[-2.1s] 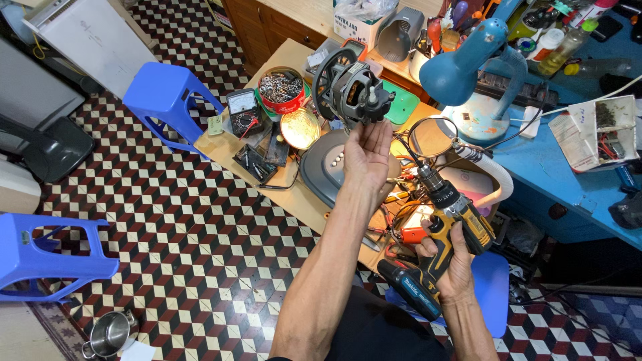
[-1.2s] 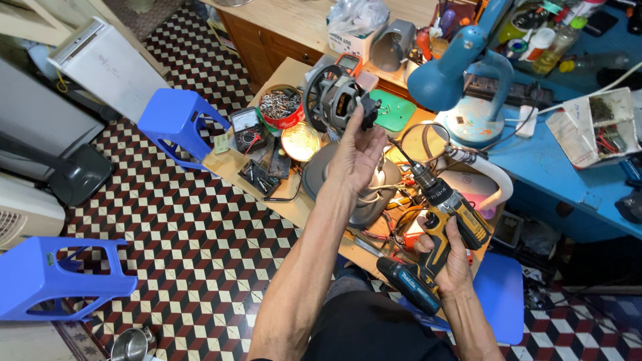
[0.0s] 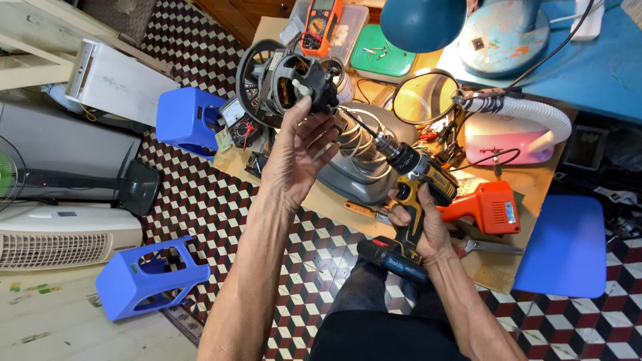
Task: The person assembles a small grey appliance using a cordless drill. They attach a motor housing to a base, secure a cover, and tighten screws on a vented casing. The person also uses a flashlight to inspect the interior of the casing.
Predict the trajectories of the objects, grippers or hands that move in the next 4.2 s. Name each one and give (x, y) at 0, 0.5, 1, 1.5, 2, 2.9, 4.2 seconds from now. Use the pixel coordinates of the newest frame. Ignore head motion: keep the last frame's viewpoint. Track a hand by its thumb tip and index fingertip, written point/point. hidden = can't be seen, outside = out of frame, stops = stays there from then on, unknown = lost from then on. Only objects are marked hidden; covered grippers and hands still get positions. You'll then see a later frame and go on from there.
yellow and black cordless drill: (413, 189) (409, 189) (408, 188) (402, 184) (403, 183) (397, 174) (395, 171)
grey table fan with exposed motor: (326, 115) (322, 114) (322, 114) (324, 113) (341, 112) (333, 111) (333, 104)
left hand: (301, 107)/(327, 117) (298, 110)/(324, 120) (299, 110)/(324, 119) (301, 105)/(328, 116) (301, 100)/(329, 112) (299, 103)/(330, 116) (282, 85)/(334, 106)
right hand: (427, 187)/(402, 183) (422, 188)/(397, 183) (421, 189)/(397, 184) (415, 183)/(391, 183) (414, 179)/(389, 182) (409, 175)/(385, 175) (405, 175)/(385, 169)

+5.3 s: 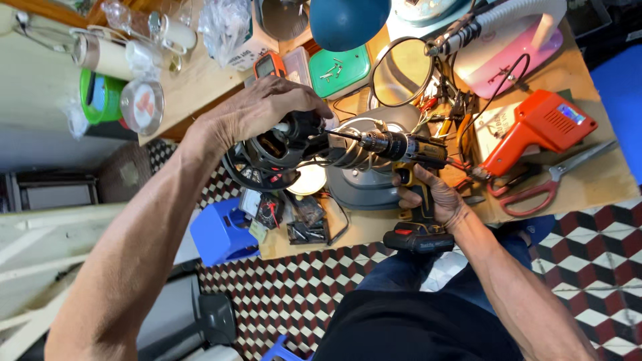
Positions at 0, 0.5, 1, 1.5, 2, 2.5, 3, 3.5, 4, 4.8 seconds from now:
yellow and black cordless drill: (412, 165) (409, 173) (408, 171) (415, 174) (417, 178) (542, 218) (524, 161) (515, 155) (487, 147) (487, 147)
grey table fan with exposed motor: (319, 150) (319, 154) (321, 154) (327, 155) (325, 158) (344, 161) (342, 169) (343, 173) (331, 186) (288, 208)
left hand: (313, 110)/(330, 112) (303, 129)/(323, 118) (297, 137)/(320, 117) (301, 143)/(324, 126) (340, 122)/(329, 115) (321, 114)/(366, 117) (358, 122)/(354, 133) (335, 120)/(390, 116) (359, 147)/(349, 149) (222, 274)/(239, 261)
right hand: (418, 165)/(394, 164) (416, 176)/(397, 170) (412, 178)/(392, 176) (417, 182)/(394, 176) (421, 187)/(400, 184) (528, 216)/(509, 202) (500, 149)/(504, 142) (493, 150)/(504, 145) (470, 190)/(476, 186) (329, 157)/(321, 159)

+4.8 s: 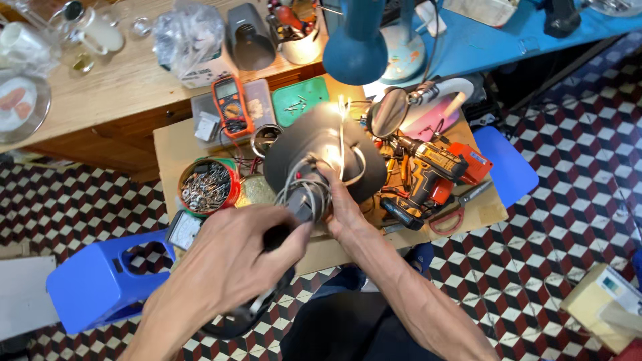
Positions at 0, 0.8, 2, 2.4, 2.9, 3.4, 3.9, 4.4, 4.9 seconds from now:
grey table fan with exposed motor: (304, 201) (226, 177) (269, 170) (262, 163) (276, 145) (280, 130) (280, 122) (273, 128) (275, 126)
left hand: (300, 234)/(292, 234) (278, 286)/(252, 268) (301, 199)/(284, 182) (302, 189)/(287, 171) (322, 168)/(310, 150) (324, 151)/(312, 136) (325, 146)/(313, 132) (328, 157)/(316, 143) (328, 159)/(316, 146)
right hand: (321, 166)/(307, 170) (210, 153)/(219, 150) (310, 172)/(302, 166) (306, 176)/(297, 155) (345, 182)/(350, 168) (346, 174)/(348, 166) (372, 176)/(378, 170) (415, 190)/(435, 190) (418, 188)/(433, 183)

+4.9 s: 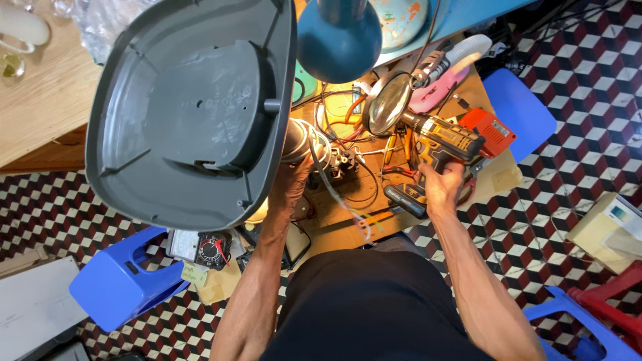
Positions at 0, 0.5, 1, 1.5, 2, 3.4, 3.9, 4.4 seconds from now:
yellow and black cordless drill: (441, 145) (472, 218) (388, 217) (370, 197) (375, 188) (399, 169) (396, 167) (386, 173)
grey table fan with exposed motor: (246, 125) (254, 125) (294, 123) (298, 112) (296, 112) (288, 129) (287, 110) (306, 112)
left hand: (318, 158)/(301, 141) (313, 158)/(296, 141) (326, 154)/(308, 135) (328, 152)/(284, 116) (327, 151)/(284, 113) (332, 164)/(322, 153) (338, 163)/(287, 152) (335, 162)/(281, 157)
right hand: (420, 166)/(436, 157) (450, 228)/(459, 215) (391, 213)/(394, 198) (377, 199)/(384, 178) (382, 196)/(394, 177) (386, 172)/(387, 159) (383, 168)/(387, 151) (379, 169)/(380, 156)

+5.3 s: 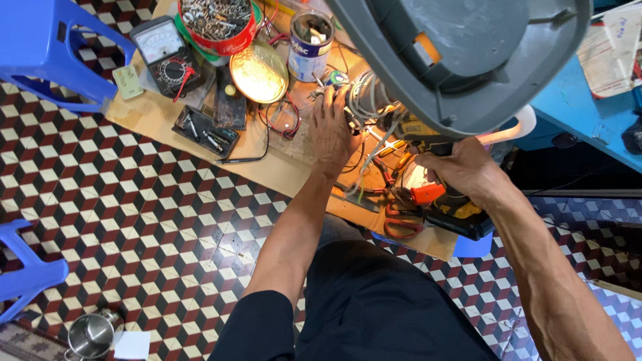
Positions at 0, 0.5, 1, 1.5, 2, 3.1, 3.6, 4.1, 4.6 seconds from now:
yellow and black cordless drill: (433, 140) (433, 138) (434, 141) (440, 170) (440, 167) (438, 166) (438, 168) (438, 168) (436, 176)
grey table fan with exposed motor: (406, 80) (415, 80) (415, 81) (414, 87) (415, 86) (416, 88) (415, 91) stops
right hand: (417, 159)/(414, 154) (419, 155)/(422, 155) (414, 153)/(415, 148) (417, 151)/(423, 148) (418, 145)/(422, 140) (418, 155)/(422, 147) (419, 155)/(424, 153) (414, 155)/(422, 152) (411, 154)/(417, 149)

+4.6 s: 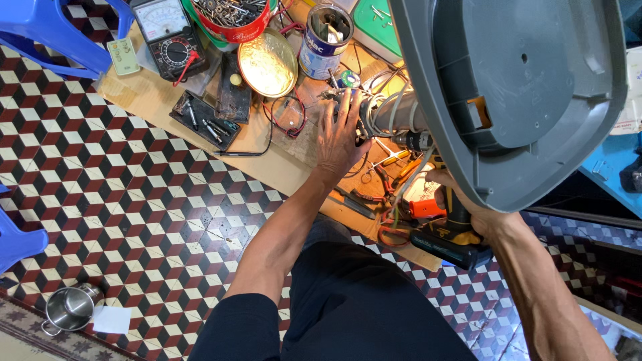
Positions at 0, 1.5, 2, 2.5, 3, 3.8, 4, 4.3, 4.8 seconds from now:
yellow and black cordless drill: (451, 199) (525, 338) (556, 350) (507, 290) (494, 293) (467, 286) (468, 265) (465, 237) (458, 226)
grey table fan with exposed motor: (436, 105) (389, 58) (392, 32) (307, 65) (404, 119) (399, 109) (399, 106) (391, 104) (374, 103)
left hand: (372, 143)/(357, 93) (400, 146)/(399, 118) (446, 117)/(435, 86) (400, 108)/(379, 102) (414, 93)/(428, 103) (386, 70)/(412, 85) (390, 69)/(413, 77) (377, 78)/(411, 98) (329, 137)/(337, 142)
right hand: (428, 172)/(435, 168) (513, 331)/(511, 317) (541, 348)/(539, 323) (491, 296)/(487, 271) (472, 294)/(464, 273) (445, 287)/(439, 267) (445, 264)/(442, 245) (444, 238)/(437, 224) (438, 225)/(430, 207)

